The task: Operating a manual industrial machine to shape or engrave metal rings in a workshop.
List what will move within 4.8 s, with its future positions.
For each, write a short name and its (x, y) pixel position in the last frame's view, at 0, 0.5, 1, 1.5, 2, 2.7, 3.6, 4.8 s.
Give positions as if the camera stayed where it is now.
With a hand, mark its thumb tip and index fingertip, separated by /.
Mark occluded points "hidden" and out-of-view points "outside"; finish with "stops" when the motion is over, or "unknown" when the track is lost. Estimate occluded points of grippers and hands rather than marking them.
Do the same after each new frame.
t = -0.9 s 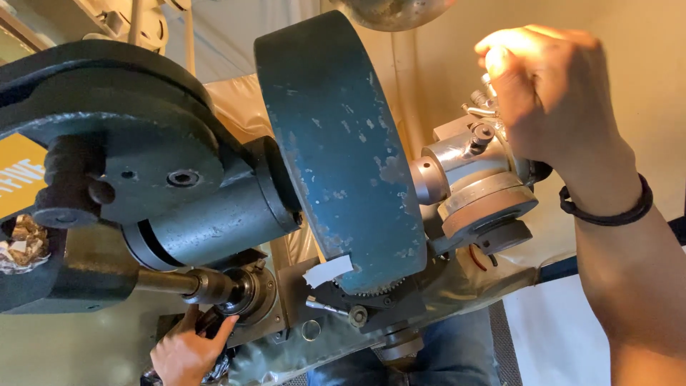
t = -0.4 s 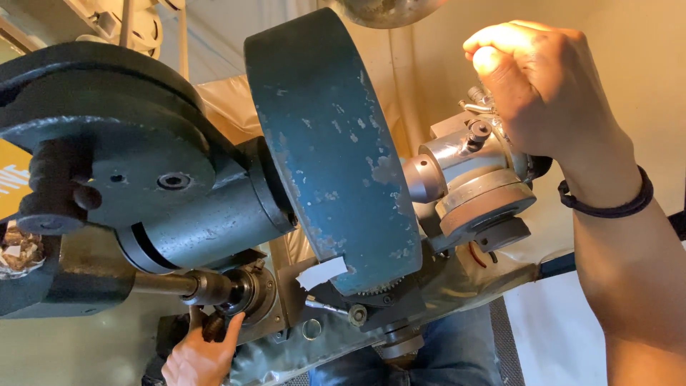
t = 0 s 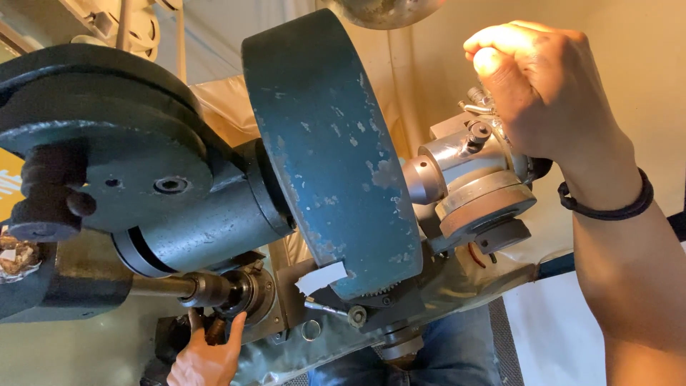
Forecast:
silver machine control lever: hidden (496, 71) (496, 71) (496, 71) (496, 58) stops
left hand: (243, 315)/(198, 309) (228, 318)/(194, 315) (227, 317)/(196, 307) (230, 320)/(197, 305) (240, 318)/(207, 354) (246, 316)/(199, 321) (244, 316)/(211, 349) (247, 316)/(207, 334)
right hand: (489, 56)/(474, 64) (592, 47)/(543, 29) (523, 174)/(525, 191) (558, 161)/(547, 165) (482, 68)/(478, 41) (484, 70)/(478, 39) (476, 60)/(478, 72) (482, 63)/(480, 80)

